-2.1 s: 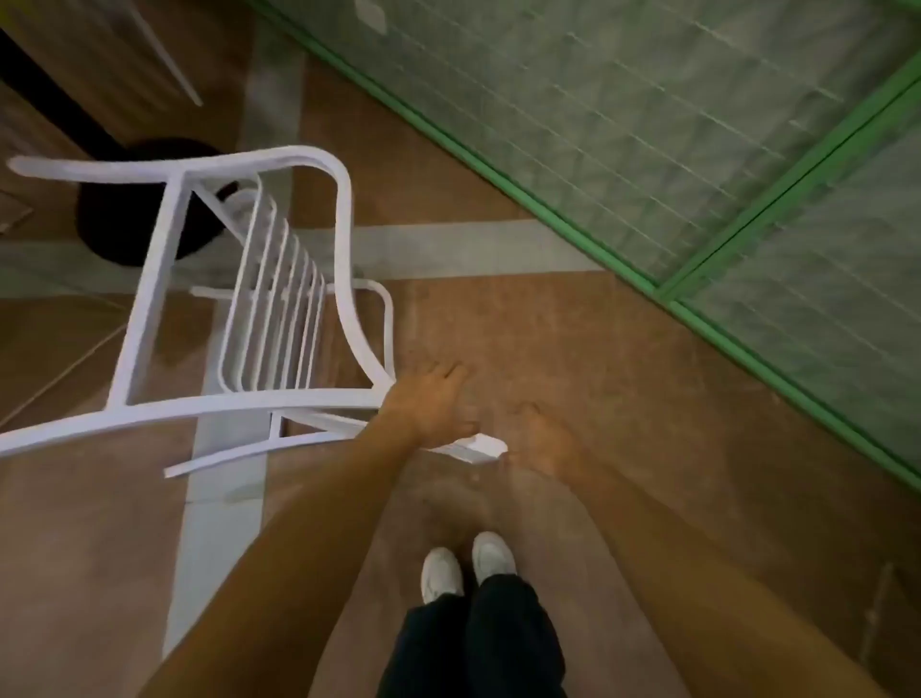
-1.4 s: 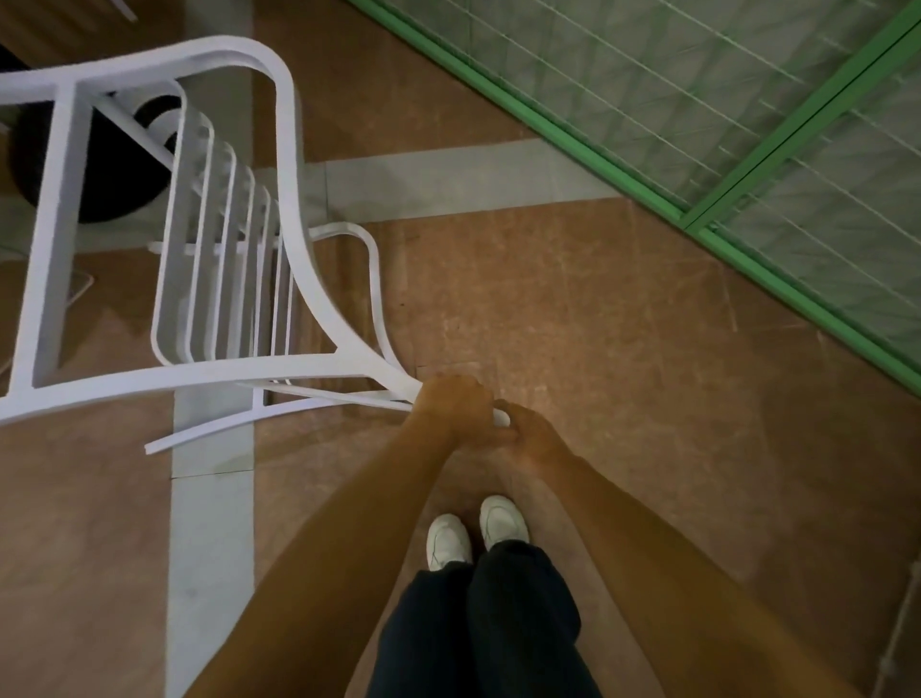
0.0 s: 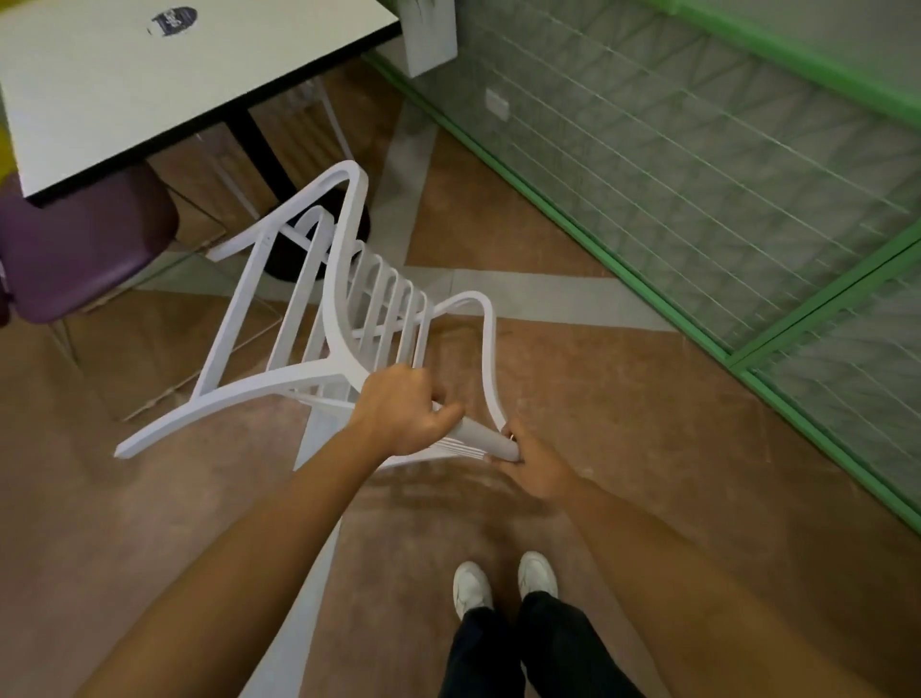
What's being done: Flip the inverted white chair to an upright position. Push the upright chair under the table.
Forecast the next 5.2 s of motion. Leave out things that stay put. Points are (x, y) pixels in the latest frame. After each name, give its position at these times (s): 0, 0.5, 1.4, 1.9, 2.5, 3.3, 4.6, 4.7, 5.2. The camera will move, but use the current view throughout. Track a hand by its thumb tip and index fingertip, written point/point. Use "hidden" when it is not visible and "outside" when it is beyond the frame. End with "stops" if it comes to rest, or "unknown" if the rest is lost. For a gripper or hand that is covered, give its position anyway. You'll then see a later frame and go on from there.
white slatted chair: (360, 331) (336, 346) (300, 348) (286, 355) (311, 352) (356, 350) (367, 325) (364, 316) (338, 263)
left hand: (459, 399)/(435, 415) (442, 436)/(424, 426) (358, 423)/(341, 425) (306, 428)/(259, 424) (275, 394)/(250, 443) (298, 423)/(282, 467) (301, 395)/(291, 438) (296, 387)/(290, 425) (286, 321)/(283, 354)
right hand: (485, 459)/(503, 447) (455, 450)/(471, 433) (440, 471)/(462, 454) (434, 439)/(445, 424) (431, 409)/(471, 387) (430, 411)/(466, 378) (456, 333)/(474, 357) (452, 322)/(470, 347) (427, 262)/(446, 283)

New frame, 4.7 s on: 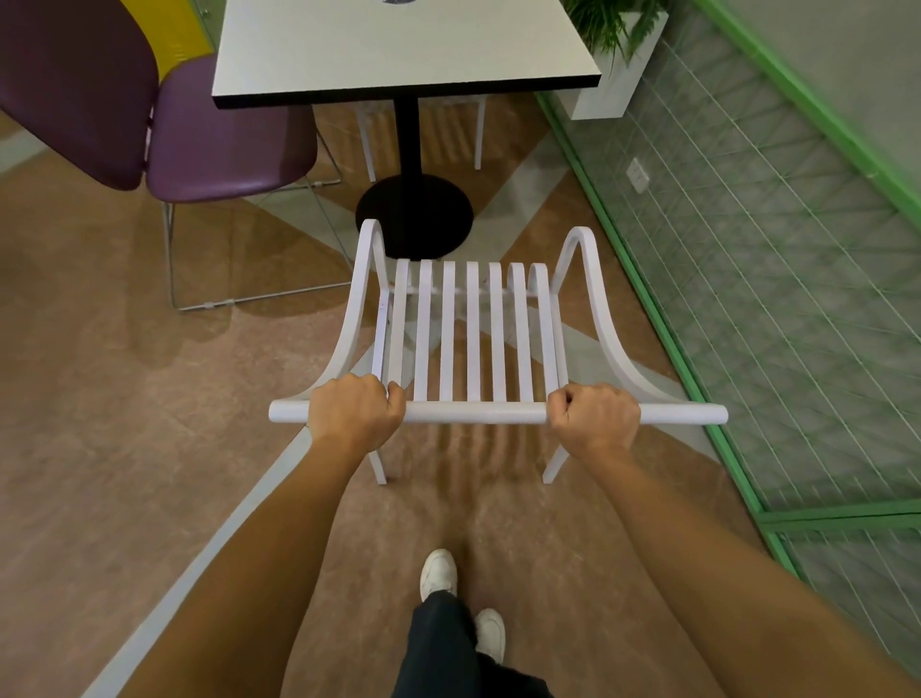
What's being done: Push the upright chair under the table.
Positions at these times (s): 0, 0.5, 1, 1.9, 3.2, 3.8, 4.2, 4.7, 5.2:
white slatted chair: (472, 341) (465, 275) (470, 221) (448, 170) stops
left hand: (390, 383)/(371, 416) (402, 315)/(387, 344) (411, 261)/(397, 289) (405, 205)/(390, 232) (406, 198)/(394, 223) (408, 202)/(395, 229) (407, 203)/(394, 226) (404, 206)/(392, 231) (421, 202)/(402, 216)
right hand: (560, 389)/(564, 418) (554, 318)/(561, 344) (548, 256)/(557, 279) (527, 197)/(533, 217) (524, 191)/(533, 210) (525, 196)/(534, 215) stops

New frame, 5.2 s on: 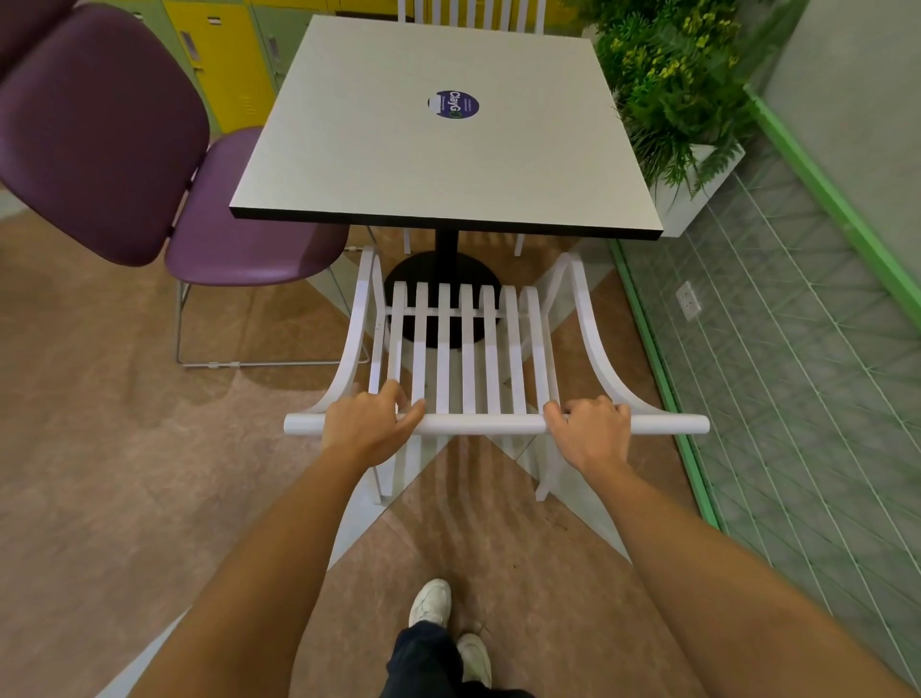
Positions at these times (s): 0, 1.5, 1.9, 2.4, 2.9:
right hand: (555, 399)/(565, 427) (560, 427)/(563, 416) (562, 425)/(565, 414) (565, 426)/(567, 415) (562, 418)/(570, 419)

